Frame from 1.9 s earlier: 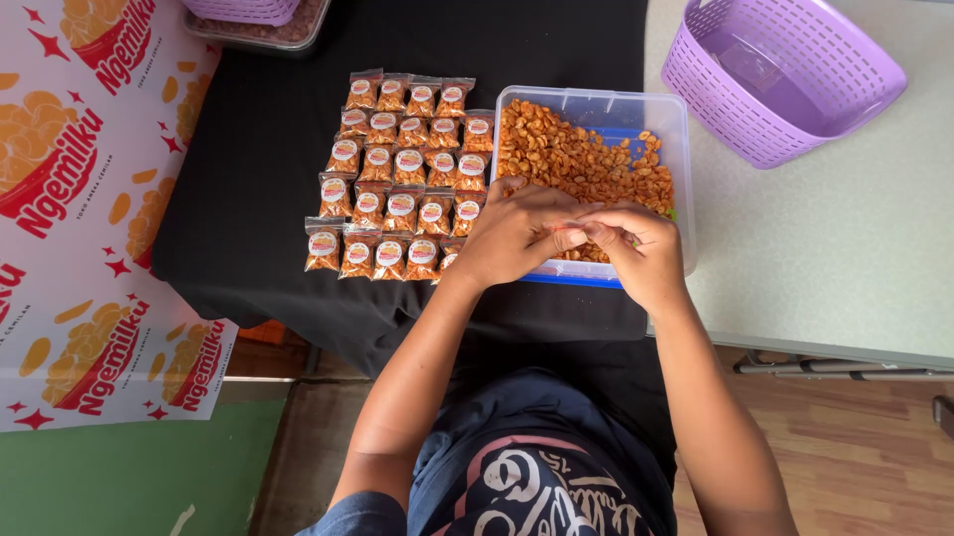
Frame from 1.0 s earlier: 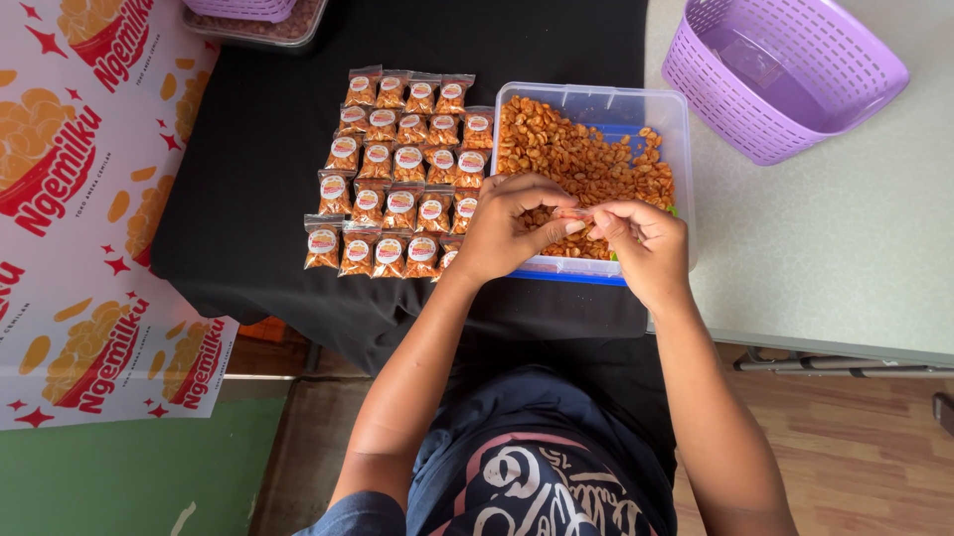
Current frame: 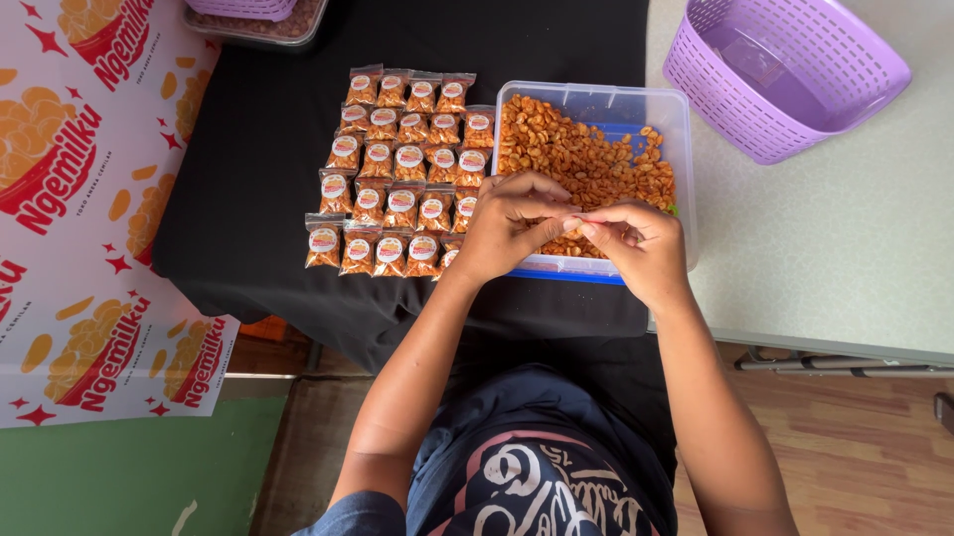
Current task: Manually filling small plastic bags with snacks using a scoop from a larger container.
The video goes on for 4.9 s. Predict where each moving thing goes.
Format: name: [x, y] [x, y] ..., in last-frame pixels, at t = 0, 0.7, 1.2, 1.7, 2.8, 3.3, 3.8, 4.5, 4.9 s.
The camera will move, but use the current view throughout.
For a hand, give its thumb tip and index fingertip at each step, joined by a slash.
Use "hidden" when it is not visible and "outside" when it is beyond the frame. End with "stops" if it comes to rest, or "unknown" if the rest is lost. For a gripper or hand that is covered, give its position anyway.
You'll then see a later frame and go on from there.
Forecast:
left hand: [577, 224]/[577, 216] [576, 223]/[575, 216] [575, 224]/[576, 219] [585, 255]/[583, 204] [578, 245]/[574, 207] [582, 250]/[575, 211] [572, 248]/[567, 221] [580, 246]/[577, 209] [579, 230]/[580, 232]
right hand: [584, 225]/[585, 216] [583, 225]/[585, 220] [577, 229]/[583, 219] [588, 220]/[590, 215] [587, 219]/[589, 207] [597, 211]/[602, 207] [583, 222]/[592, 200] [585, 228]/[595, 209] [586, 233]/[588, 217]

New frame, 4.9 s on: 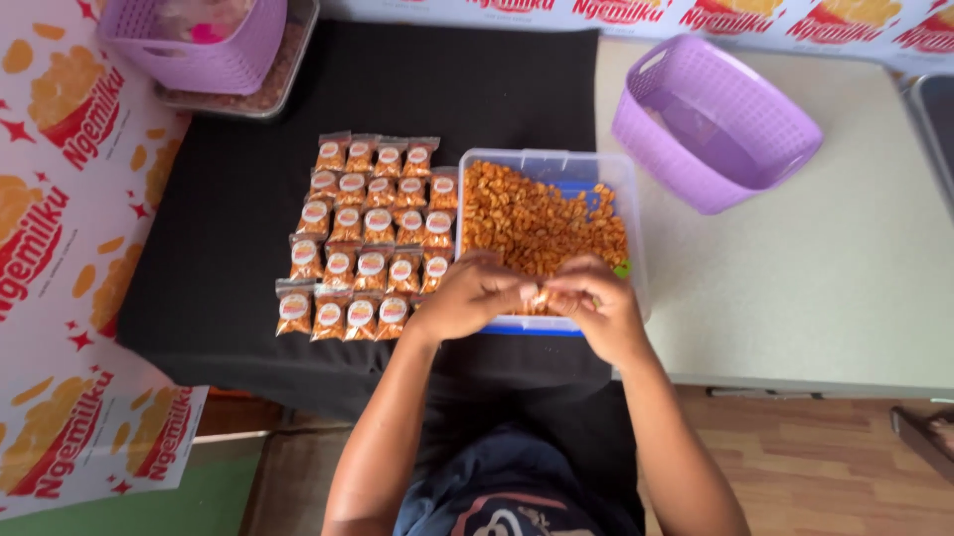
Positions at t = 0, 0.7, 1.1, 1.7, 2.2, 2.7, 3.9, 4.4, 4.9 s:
filled snack bag with round label: [538, 298] [530, 276] [435, 141] [450, 149] stops
empty clear bag with round label: hidden hidden hidden hidden hidden hidden [728, 136] [560, 234] [543, 233]
left hand: [538, 295]/[540, 295] [541, 300]/[539, 253] [455, 142]/[427, 136] [474, 133]/[436, 154] [467, 123]/[462, 122] [532, 174]/[520, 178] [537, 190]/[533, 192] [577, 277]/[558, 184] [529, 236]/[529, 227]
right hand: [546, 295]/[547, 280] [554, 276]/[545, 270] [546, 286]/[540, 265] [544, 291]/[540, 267] [553, 291]/[549, 270] [715, 156]/[737, 140] [720, 132]/[734, 128] [563, 228]/[559, 214] [555, 235]/[567, 230]

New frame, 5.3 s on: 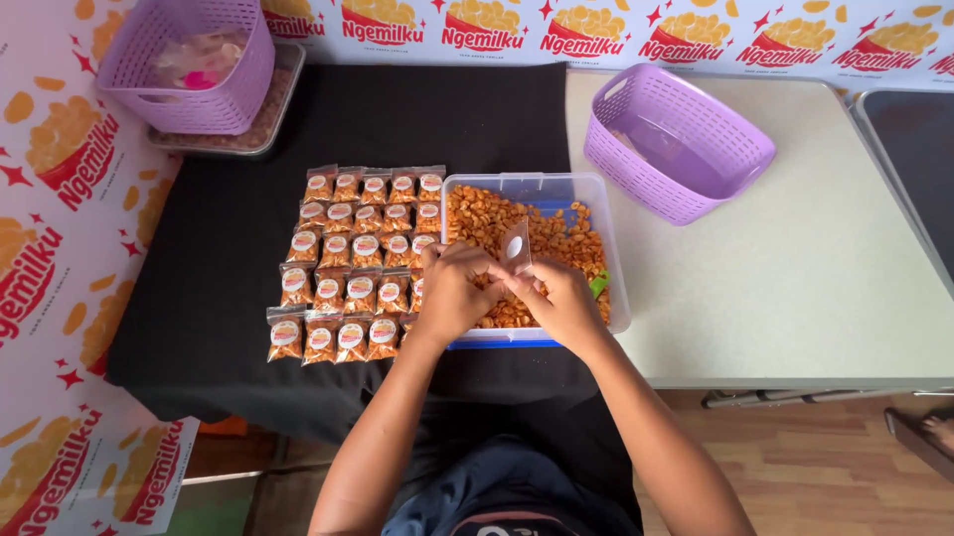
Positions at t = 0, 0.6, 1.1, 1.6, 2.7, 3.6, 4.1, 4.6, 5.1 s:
empty clear bag with round label: [514, 247] [507, 253] [504, 250] [493, 261] [500, 268] [507, 276] [496, 260] [510, 270] [507, 278]
right hand: [508, 278]/[510, 281] [516, 276]/[510, 281] [515, 276]/[503, 279] [526, 288]/[505, 267] [512, 295]/[502, 276] [525, 293]/[514, 294] [524, 297]/[499, 272] [527, 300]/[503, 268] [517, 289]/[505, 275]

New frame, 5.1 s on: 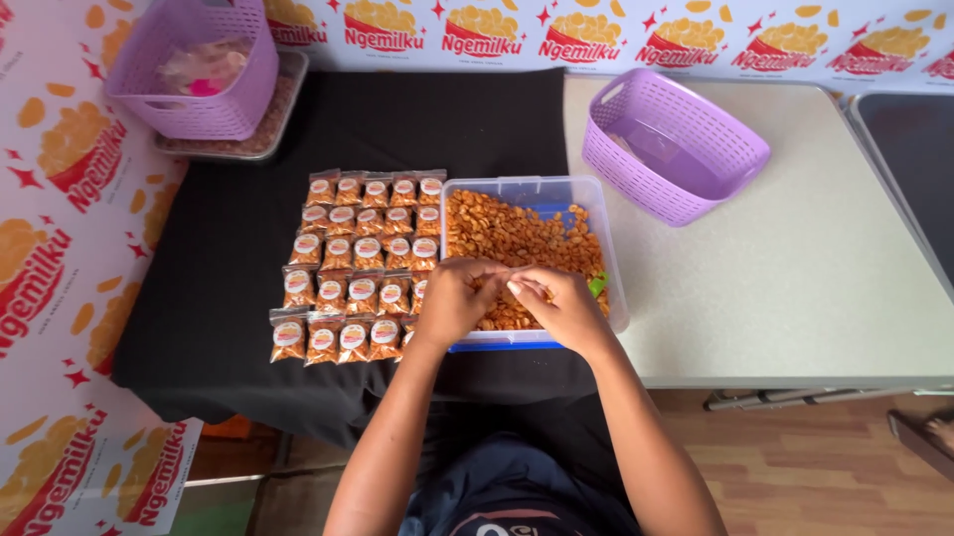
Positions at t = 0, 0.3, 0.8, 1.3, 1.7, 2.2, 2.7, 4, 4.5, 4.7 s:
left hand: [506, 281]/[515, 271] [507, 285]/[517, 275] [506, 286]/[519, 276] [501, 286]/[510, 277] [503, 291]/[504, 286] [509, 287]/[513, 279] [509, 292]/[503, 286] [514, 296]/[504, 294] stops

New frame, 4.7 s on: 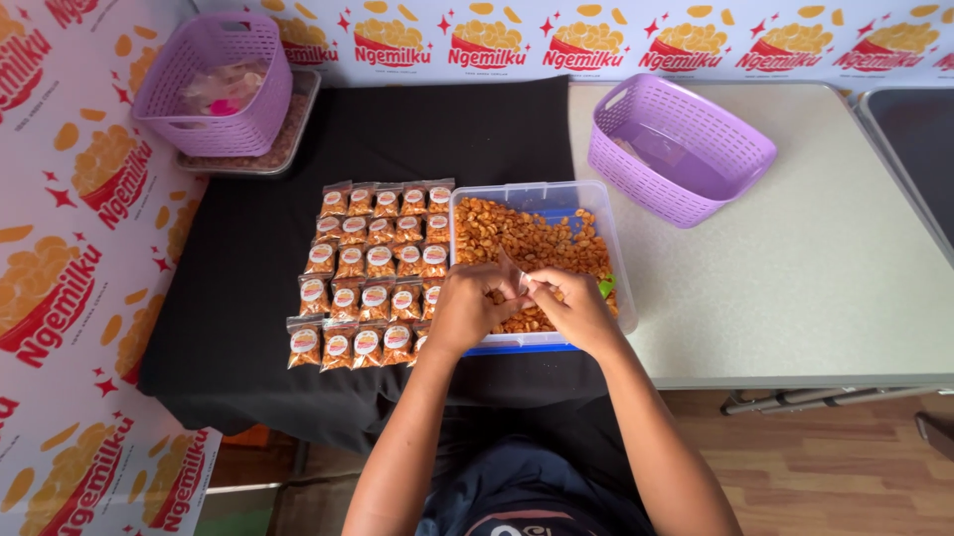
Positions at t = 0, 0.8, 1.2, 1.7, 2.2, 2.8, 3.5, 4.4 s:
left hand: [529, 304]/[520, 300] [531, 296]/[523, 286] [525, 294]/[526, 281] [518, 298]/[515, 296] [514, 297]/[511, 298] [516, 294]/[515, 297] [519, 292]/[511, 297] [518, 316]/[534, 262]

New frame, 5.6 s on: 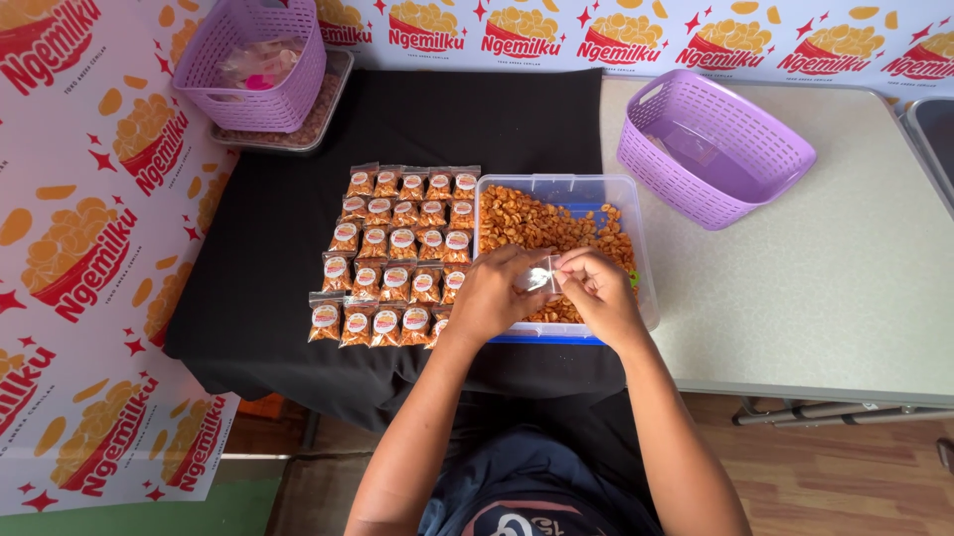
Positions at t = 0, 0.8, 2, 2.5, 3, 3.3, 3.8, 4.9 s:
green plastic scoop: [634, 281] [634, 281] [634, 281] [634, 281] [615, 305] [598, 278] [599, 259] [562, 264]
left hand: [545, 297]/[548, 256] [540, 291]/[543, 249] [555, 293]/[546, 243] [558, 287]/[542, 244] stops
right hand: [560, 273]/[558, 276] [561, 274]/[559, 267] [560, 271]/[552, 255] [623, 287]/[638, 269] [618, 301]/[640, 281] [612, 288]/[643, 283] [622, 242]/[641, 233] [579, 245]/[572, 245]

